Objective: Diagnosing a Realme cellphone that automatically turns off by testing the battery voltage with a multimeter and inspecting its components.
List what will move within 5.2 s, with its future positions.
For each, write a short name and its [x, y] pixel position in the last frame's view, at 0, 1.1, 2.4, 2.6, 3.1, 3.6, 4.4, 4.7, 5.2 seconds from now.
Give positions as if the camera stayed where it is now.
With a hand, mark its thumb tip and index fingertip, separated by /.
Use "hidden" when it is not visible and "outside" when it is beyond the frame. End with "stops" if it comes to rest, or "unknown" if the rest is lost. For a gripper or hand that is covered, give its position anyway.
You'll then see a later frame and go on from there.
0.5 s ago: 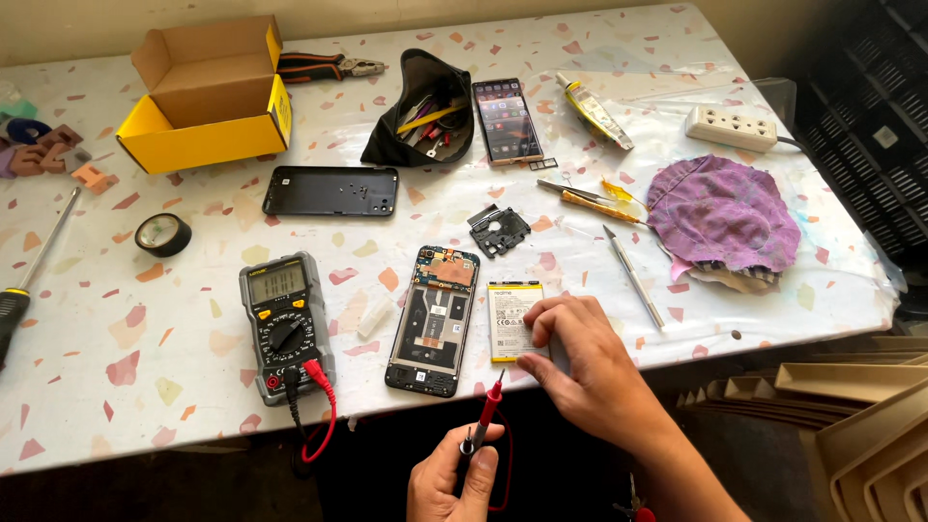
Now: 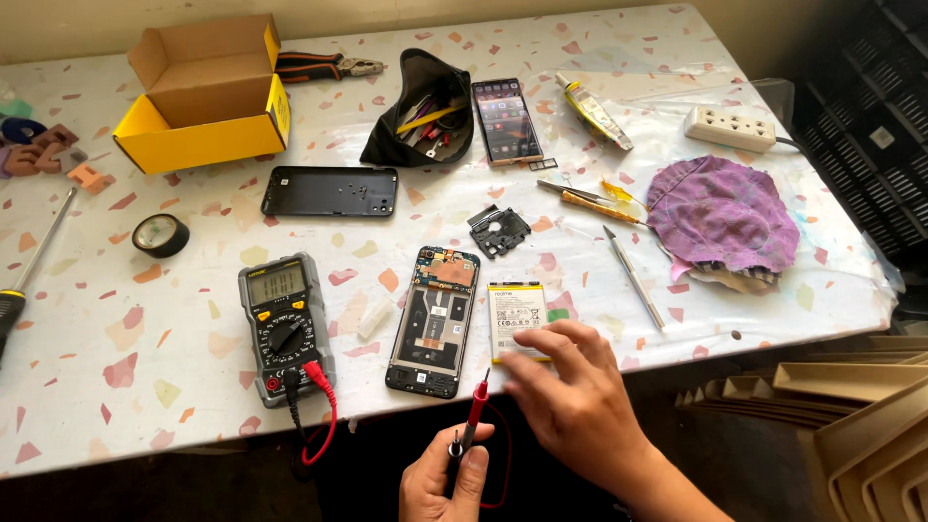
digital multimeter: [286, 326] [286, 326] [282, 335] [245, 334] [132, 343] stops
red and black test probes: [470, 425] [526, 433] [547, 410] [550, 408] [518, 429] [506, 433] [634, 421] [631, 460] hidden
left hand: [483, 448]/[493, 433] [534, 455]/[539, 435] [340, 368]/[241, 337] [278, 377]/[185, 351] [172, 379]/[56, 378] [252, 470]/[241, 450] [361, 336]/[342, 302] [348, 321]/[342, 313] [639, 262]/[658, 255]
right hand: [505, 385]/[502, 365] [522, 443]/[501, 438] [548, 439]/[525, 414] [549, 439]/[527, 412] [523, 456]/[494, 433] [502, 460]/[483, 437] [629, 413]/[651, 377] [626, 414]/[616, 406] [623, 412]/[614, 406]

